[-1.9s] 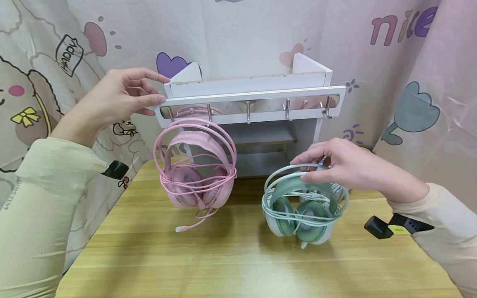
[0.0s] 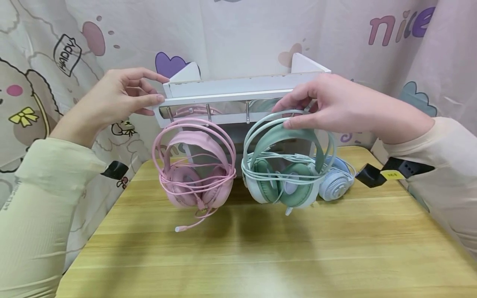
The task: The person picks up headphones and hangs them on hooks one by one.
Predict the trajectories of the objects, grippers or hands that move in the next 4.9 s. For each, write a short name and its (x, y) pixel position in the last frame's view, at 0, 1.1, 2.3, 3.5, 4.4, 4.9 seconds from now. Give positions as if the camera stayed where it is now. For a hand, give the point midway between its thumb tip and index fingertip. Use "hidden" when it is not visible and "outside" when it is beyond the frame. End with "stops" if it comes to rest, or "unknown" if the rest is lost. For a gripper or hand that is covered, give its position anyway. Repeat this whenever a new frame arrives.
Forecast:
green headphones: (287, 164) (277, 159) (273, 158) stops
right hand: (273, 120) (260, 118) (258, 117) (261, 118) (275, 114) (287, 109)

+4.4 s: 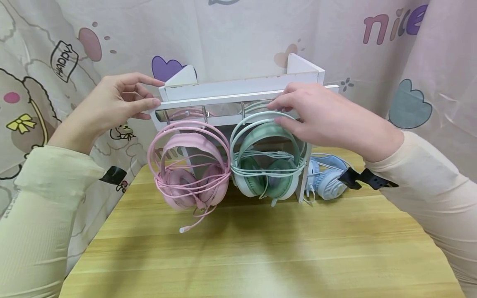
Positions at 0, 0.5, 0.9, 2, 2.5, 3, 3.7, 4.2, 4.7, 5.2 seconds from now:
right hand: (269, 114) (281, 109) (289, 110) (316, 97) (334, 94) (349, 99) (359, 106) (359, 115) (359, 126) (360, 136)

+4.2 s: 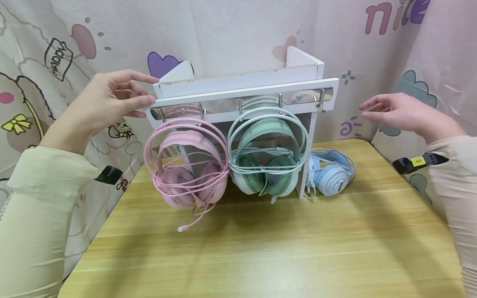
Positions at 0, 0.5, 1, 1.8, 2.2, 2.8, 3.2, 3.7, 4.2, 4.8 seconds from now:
right hand: (360, 109) (360, 121) (361, 131) (359, 152) (357, 158) (355, 167) (355, 168) (350, 169) (354, 172) (360, 175)

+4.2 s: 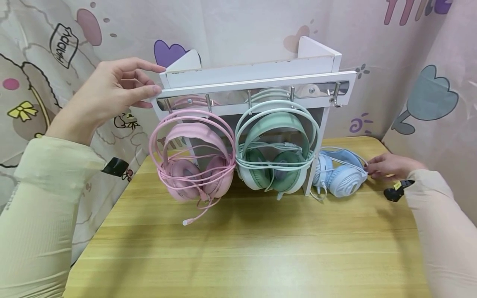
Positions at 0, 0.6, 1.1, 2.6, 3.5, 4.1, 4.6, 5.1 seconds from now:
light blue headphones: (341, 172) (344, 176) (346, 177) (352, 175) (355, 175) (356, 176) (356, 175) (359, 173)
right hand: (364, 171) (370, 174) (370, 169) (382, 153) (381, 144) (381, 143) (379, 141) (373, 139)

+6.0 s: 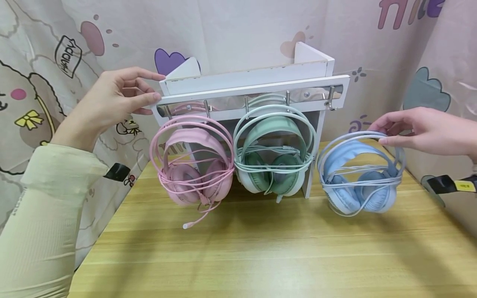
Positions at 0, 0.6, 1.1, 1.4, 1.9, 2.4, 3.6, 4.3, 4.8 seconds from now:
light blue headphones: (361, 174) (363, 169) (366, 159) (368, 154) (368, 144) (365, 144) (359, 143) (361, 142) (356, 143)
right hand: (374, 139) (387, 129) (397, 114) (402, 107) (405, 92) (399, 96) (392, 97) (399, 98) (389, 99)

